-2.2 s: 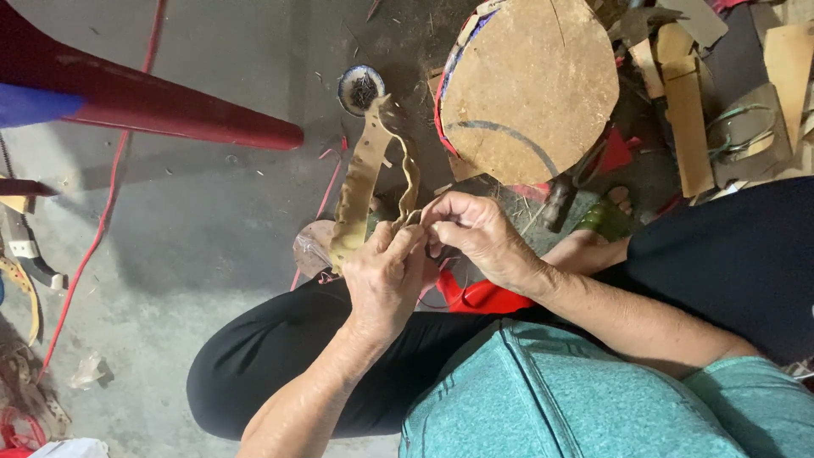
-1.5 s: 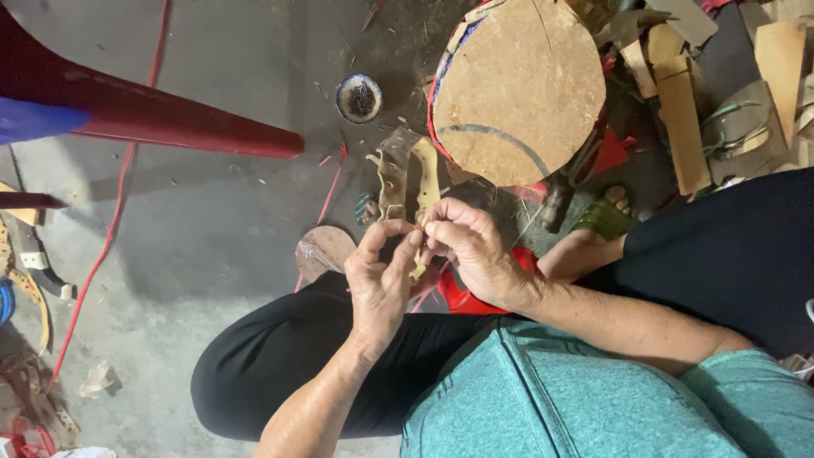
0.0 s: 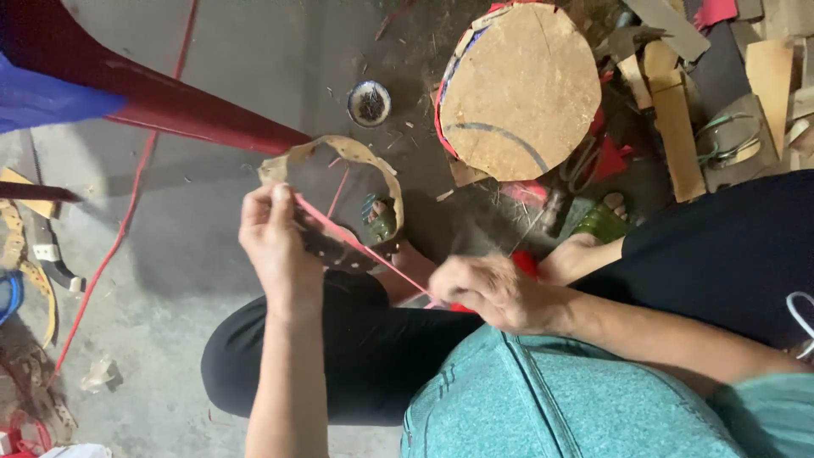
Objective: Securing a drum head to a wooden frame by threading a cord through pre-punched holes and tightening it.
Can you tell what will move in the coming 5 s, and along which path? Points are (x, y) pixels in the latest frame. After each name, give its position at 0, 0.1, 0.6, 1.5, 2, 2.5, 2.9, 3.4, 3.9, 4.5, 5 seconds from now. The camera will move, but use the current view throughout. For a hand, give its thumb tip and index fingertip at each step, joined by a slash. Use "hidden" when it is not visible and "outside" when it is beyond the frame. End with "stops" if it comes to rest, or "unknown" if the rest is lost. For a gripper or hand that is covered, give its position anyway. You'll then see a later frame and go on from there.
perforated rawhide strip loop: (333, 204) (321, 201) (259, 222) (267, 217) (505, 242) (664, 167) (720, 33) (760, 8) outside outside outside
long pink plastic cord: (362, 248) (360, 250) (489, 281) (660, 52) stops
short pink tying cord: hidden hidden hidden (714, 240) (469, 201) outside (697, 36) outside outside outside outside
left hand: (277, 188)/(284, 191) (252, 185)/(257, 189) (200, 207)/(199, 197) (245, 270)/(177, 213) (455, 294)/(463, 260) (546, 169)/(558, 177) (618, 54)/(631, 68) (672, 55)/(671, 32) (660, 33)/(659, 24) (682, 31)/outside (658, 4)/outside
right hand: (445, 292)/(443, 306) (476, 304)/(473, 314) (752, 336)/(755, 334) (574, 285)/(559, 287) (499, 168)/(502, 204) (628, 143)/(641, 210) outside/(693, 26) outside outside outside outside

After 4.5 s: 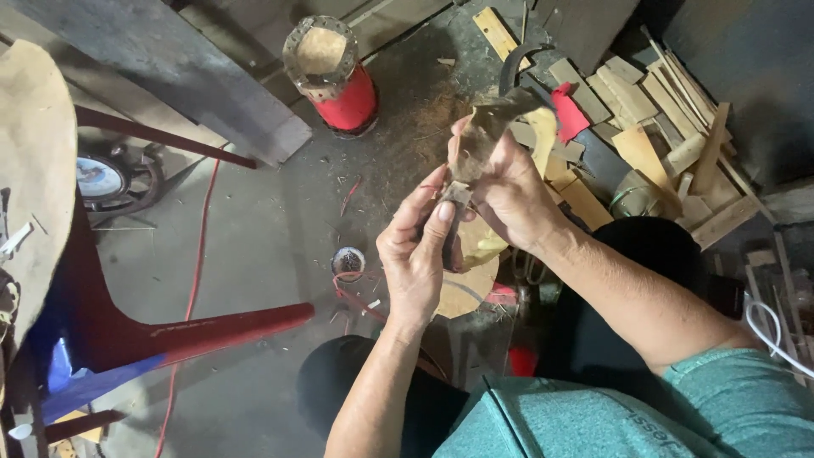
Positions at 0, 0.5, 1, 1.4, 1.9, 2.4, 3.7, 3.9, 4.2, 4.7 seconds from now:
perforated rawhide strip loop: (493, 165) (474, 168) (476, 160) (459, 166) (460, 147) (432, 199) (464, 170) (465, 163) (475, 165) (447, 150)
short pink tying cord: (443, 187) (405, 192) (386, 198) (401, 195) (424, 199) (453, 206) (403, 181) (407, 182) (402, 184) (421, 202)
left hand: (446, 206)/(437, 168) (418, 203)/(392, 156) (431, 206)/(411, 175) (411, 202)/(402, 180) (437, 209)/(430, 188) (450, 218)/(450, 202) (395, 191)/(390, 177) (398, 194)/(390, 176) (405, 195)/(397, 174) (428, 198)/(415, 172)
right hand: (456, 171)/(449, 139) (446, 181)/(439, 174) (444, 191)/(437, 176) (442, 190)/(426, 183) (467, 181)/(457, 200) (442, 160)/(443, 162) (447, 194)/(437, 191) (460, 184)/(452, 188) (450, 189)/(446, 184) (440, 219)/(447, 164)

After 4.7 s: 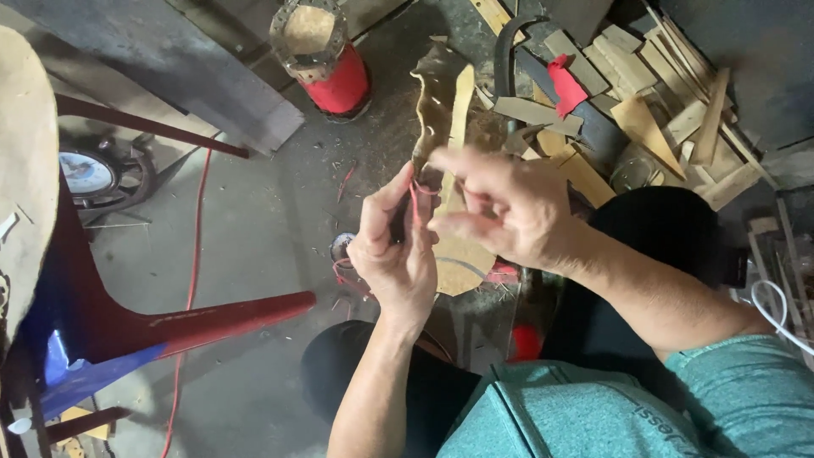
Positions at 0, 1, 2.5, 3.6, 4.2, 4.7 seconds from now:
perforated rawhide strip loop: (441, 140) (441, 131) (435, 131) (432, 122) (473, 142) (461, 133)
short pink tying cord: (416, 197) (426, 182) (431, 192) (452, 187) (433, 207) (436, 205)
left hand: (422, 193)/(407, 166) (413, 190)/(414, 170) (381, 186)/(388, 189) (451, 203)/(443, 183) (410, 193)/(423, 212) (420, 203)/(417, 202)
right hand: (436, 216)/(441, 157) (473, 194)/(446, 189) (493, 162)/(479, 145) (473, 189)/(479, 193) (455, 208)/(451, 215) (446, 213)/(447, 213)

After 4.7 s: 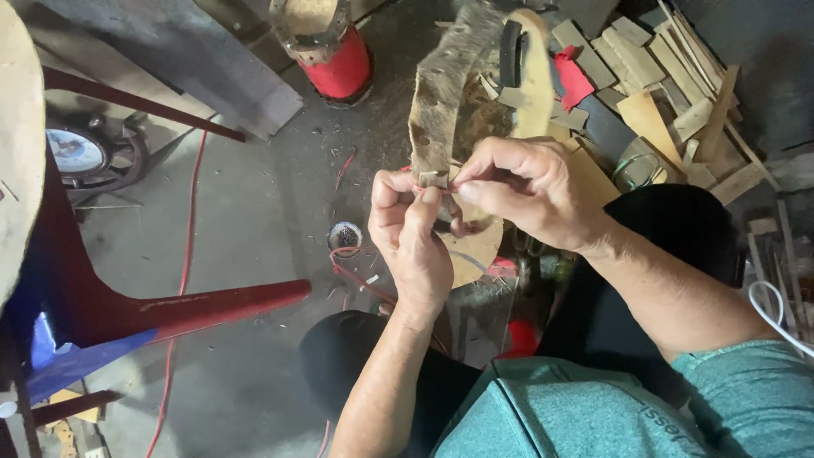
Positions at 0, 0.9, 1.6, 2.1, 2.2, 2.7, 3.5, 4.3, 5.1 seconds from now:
perforated rawhide strip loop: (477, 114) (477, 103) (490, 114) (441, 107) (424, 108) (386, 112) (442, 111) (435, 111) (430, 108)
short pink tying cord: (448, 190) (452, 176) (464, 178) (440, 178) (428, 163) (398, 158) (424, 163) (427, 163) (425, 172)
left hand: (431, 187)/(427, 186) (460, 188)/(453, 164) (452, 175)/(461, 189) (431, 179)/(437, 189) (404, 172)/(411, 185) (377, 171)/(374, 185) (412, 182)/(405, 193) (413, 178)/(409, 189) (412, 181)/(406, 184)
right hand: (458, 198)/(459, 198) (482, 180)/(482, 177) (483, 171)/(483, 192) (460, 172)/(452, 183) (460, 152)/(434, 169) (436, 166)/(422, 148) (449, 165)/(448, 157) (442, 149)/(435, 151) (441, 195)/(446, 202)

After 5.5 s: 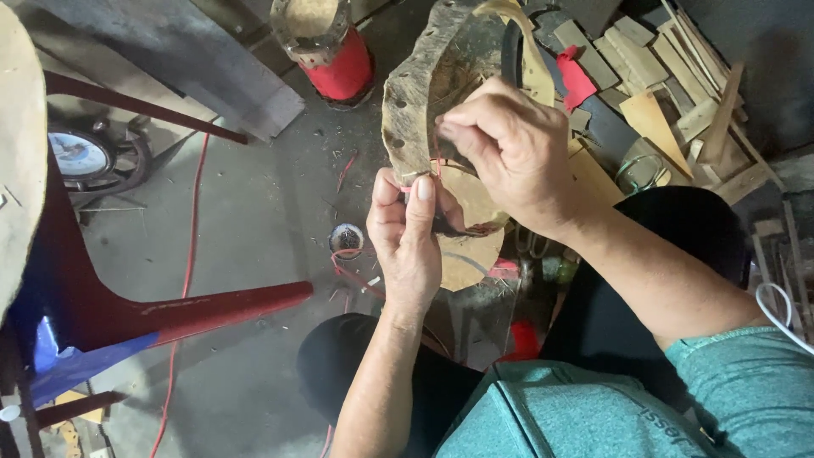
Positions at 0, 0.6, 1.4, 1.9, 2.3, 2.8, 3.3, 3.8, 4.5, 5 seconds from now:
perforated rawhide strip loop: (460, 112) (420, 109) (424, 105) (436, 120) (422, 122) (400, 115) (445, 136) (461, 203) (509, 254) (549, 251)
short pink tying cord: (435, 165) (418, 182) (417, 175) (435, 167) (416, 174) (401, 188) (421, 174) (445, 216) (482, 265) (507, 286)
left hand: (423, 185)/(421, 192) (406, 177)/(401, 184) (399, 176)/(398, 185) (421, 187)/(419, 178) (418, 191)/(411, 179) (386, 181)/(391, 174) (414, 203)/(411, 196) (436, 240)/(431, 232) (472, 282)/(467, 274) (520, 292)/(511, 297)
right hand: (445, 121)/(454, 126) (445, 207)/(444, 211) (450, 163)/(447, 180) (451, 153)/(457, 158) (440, 122)/(446, 139) (427, 208)/(426, 205) (437, 146)/(443, 150) (462, 202)/(461, 199) (511, 248)/(514, 263) (521, 271)/(520, 280)

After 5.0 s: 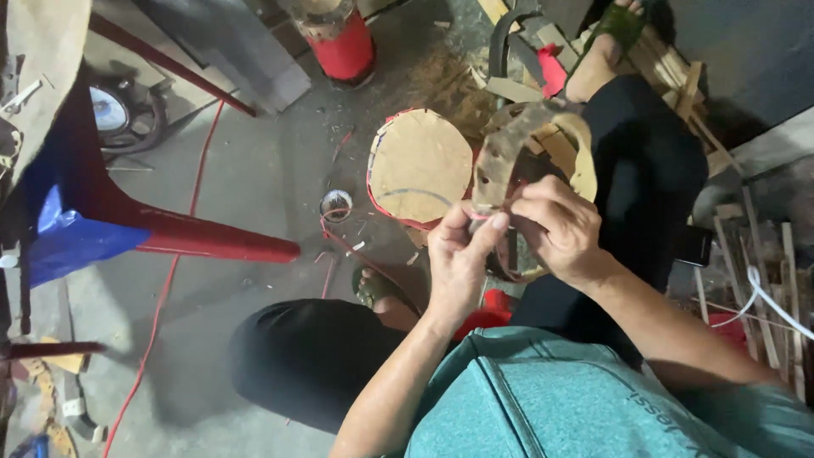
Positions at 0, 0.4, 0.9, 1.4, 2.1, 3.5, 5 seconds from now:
perforated rawhide strip loop: (534, 178) (556, 175) (539, 177) (474, 159) (427, 152) (437, 162) (472, 171)
short pink tying cord: (493, 214) (519, 219) (482, 204) (437, 187) (403, 199) (414, 193) (440, 211)
left hand: (505, 217)/(497, 223) (533, 223)/(524, 229) (460, 202)/(468, 214) (409, 195)/(425, 207) (386, 208)/(390, 211) (403, 198)/(413, 198) (427, 203)/(435, 200)
right hand: (507, 200)/(506, 209) (528, 203)/(534, 213) (507, 183)/(496, 195) (448, 164)/(440, 165) (418, 189)/(416, 199) (415, 191)/(413, 190) (462, 182)/(459, 166)

